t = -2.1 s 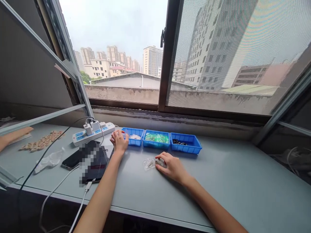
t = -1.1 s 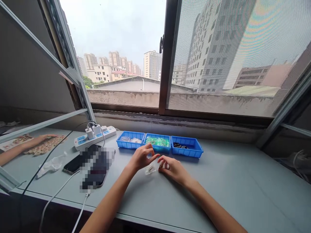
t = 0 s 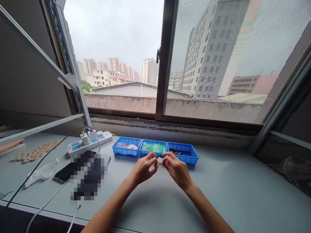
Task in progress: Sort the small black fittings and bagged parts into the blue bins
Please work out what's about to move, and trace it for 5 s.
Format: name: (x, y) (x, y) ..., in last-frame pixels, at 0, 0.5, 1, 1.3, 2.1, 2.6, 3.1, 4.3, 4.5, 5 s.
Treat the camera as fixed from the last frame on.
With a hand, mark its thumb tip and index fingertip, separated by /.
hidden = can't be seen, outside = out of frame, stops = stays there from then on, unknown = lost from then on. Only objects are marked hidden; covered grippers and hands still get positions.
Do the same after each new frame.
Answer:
small clear bag of parts: (160, 161) (158, 164) (156, 164) (159, 161) (159, 163) (156, 164) (157, 163) (157, 157) (118, 138) hidden
left hand: (155, 165)/(156, 167) (157, 163)/(155, 163) (156, 163)/(154, 163) (156, 162)/(154, 163) (154, 163)/(153, 164) (151, 162)/(153, 166) (156, 170)/(151, 166) (152, 153)/(152, 158) (119, 141)/(123, 142) (122, 146)/(125, 148)
right hand: (164, 162)/(162, 164) (159, 163)/(159, 161) (160, 164)/(158, 165) (163, 160)/(160, 159) (161, 164)/(160, 162) (162, 165)/(159, 167) (162, 164)/(161, 166) (162, 160)/(163, 153) (164, 158)/(167, 148) (160, 164)/(157, 159)

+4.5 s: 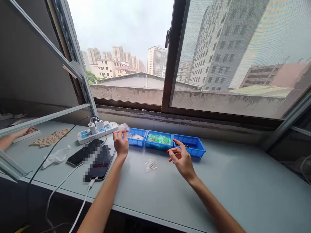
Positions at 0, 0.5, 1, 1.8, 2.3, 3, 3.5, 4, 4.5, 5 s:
small clear bag of parts: (151, 166) (151, 166) (151, 166) (164, 152) (164, 151) (123, 135) hidden hidden hidden hidden
left hand: (124, 132)/(128, 132) (127, 136)/(130, 138) (131, 134)/(130, 131) (163, 153)/(160, 153) (162, 151)/(161, 149) (127, 135)/(129, 136) (129, 134)/(129, 131) (134, 136)/(135, 138) (135, 136)/(134, 133) (159, 151)/(160, 154)
right hand: (169, 150)/(172, 140) (164, 155)/(162, 150) (156, 169)/(151, 160) (163, 152)/(164, 149) (168, 151)/(166, 152) (166, 153)/(165, 148) (166, 155)/(163, 153) (166, 157)/(162, 155) (167, 159)/(162, 157) (168, 156)/(167, 159)

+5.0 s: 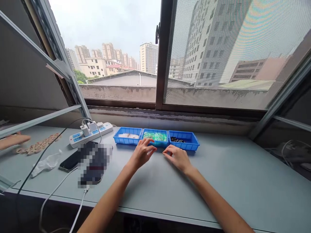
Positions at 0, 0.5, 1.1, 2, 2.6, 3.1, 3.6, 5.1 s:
blue plastic bin: (184, 140) (184, 140) (184, 140) (184, 140) (182, 140) (183, 147) (185, 167) (187, 166)
pile of small black fittings: (178, 140) (178, 140) (178, 140) (178, 140) (178, 140) (176, 142) (182, 170) (182, 169)
left hand: (155, 148)/(156, 151) (156, 153)/(157, 157) (159, 156)/(158, 158) (156, 150)/(156, 153) (157, 151)/(160, 147) (160, 151)/(163, 152) (163, 155)/(166, 153) (189, 171)/(184, 153)
right hand: (164, 153)/(163, 156) (165, 153)/(167, 155) (164, 156)/(163, 160) (175, 138)/(173, 140) (181, 139)/(183, 139) (180, 143)/(183, 150) (170, 161)/(178, 166) (175, 146)/(172, 142)

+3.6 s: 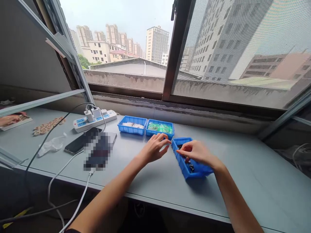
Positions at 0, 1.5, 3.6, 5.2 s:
blue plastic bin: (191, 160) (193, 159) (179, 159) (183, 157)
left hand: (167, 146)/(170, 145) (192, 164)/(189, 146) unknown
right hand: (175, 152)/(182, 158) (182, 138)/(178, 134) (172, 138)/(172, 133) (173, 138)/(172, 134)

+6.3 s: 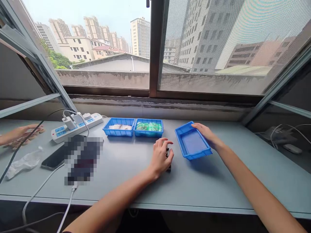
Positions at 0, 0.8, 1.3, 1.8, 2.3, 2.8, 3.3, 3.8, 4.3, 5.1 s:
blue plastic bin: (193, 141) (189, 139) (182, 130) stops
blue plastic bin: (149, 128) (149, 128) (149, 128) (149, 128) (149, 128) (158, 130) (163, 138) (160, 140) (156, 140) (163, 134)
pile of small black fittings: (168, 161) (163, 157) stops
bunch of green bags of parts: (149, 127) (149, 127) (149, 127) (149, 127) (150, 128) (158, 130) (162, 138) (151, 154) (150, 156) (148, 167)
left hand: (170, 150)/(173, 145) (161, 143)/(166, 139) (151, 137)/(153, 132) (149, 136)/(151, 134) (149, 136)/(151, 135) (158, 139)/(157, 138) (164, 150)/(160, 131) (149, 135)/(146, 130) (144, 144)/(142, 141) (147, 142)/(142, 129)
right hand: (191, 126)/(189, 127) (175, 140)/(173, 135) (184, 137)/(170, 133) (177, 137)/(169, 133) (173, 139)/(170, 129) (174, 130)/(174, 122) (167, 143)/(175, 130) (163, 157)/(166, 140) (165, 158)/(166, 150) (168, 149)/(177, 133)

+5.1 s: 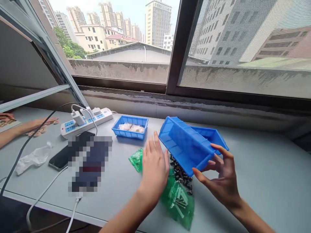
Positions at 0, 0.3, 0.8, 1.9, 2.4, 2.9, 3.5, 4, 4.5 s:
blue plastic bin: (186, 145) (186, 148) (173, 128) (166, 131) (165, 135) stops
bunch of green bags of parts: (169, 190) (169, 190) (169, 190) (169, 190) (169, 190) (167, 191) (163, 186) (157, 174) (154, 168)
left hand: (162, 149)/(157, 133) (174, 158)/(190, 147) (169, 143)/(188, 138) (165, 140)/(176, 138) (170, 149)/(176, 137) (166, 169)/(158, 150) (146, 139)/(145, 134) (142, 134)/(142, 132) (135, 130)/(134, 126)
right hand: (193, 166)/(207, 145) (209, 154)/(207, 136) (201, 147)/(196, 136) (204, 147)/(200, 141) (201, 149)/(198, 142) (175, 206)/(175, 190) (178, 168)/(176, 157) (162, 205)/(152, 180) (162, 189)/(154, 169)

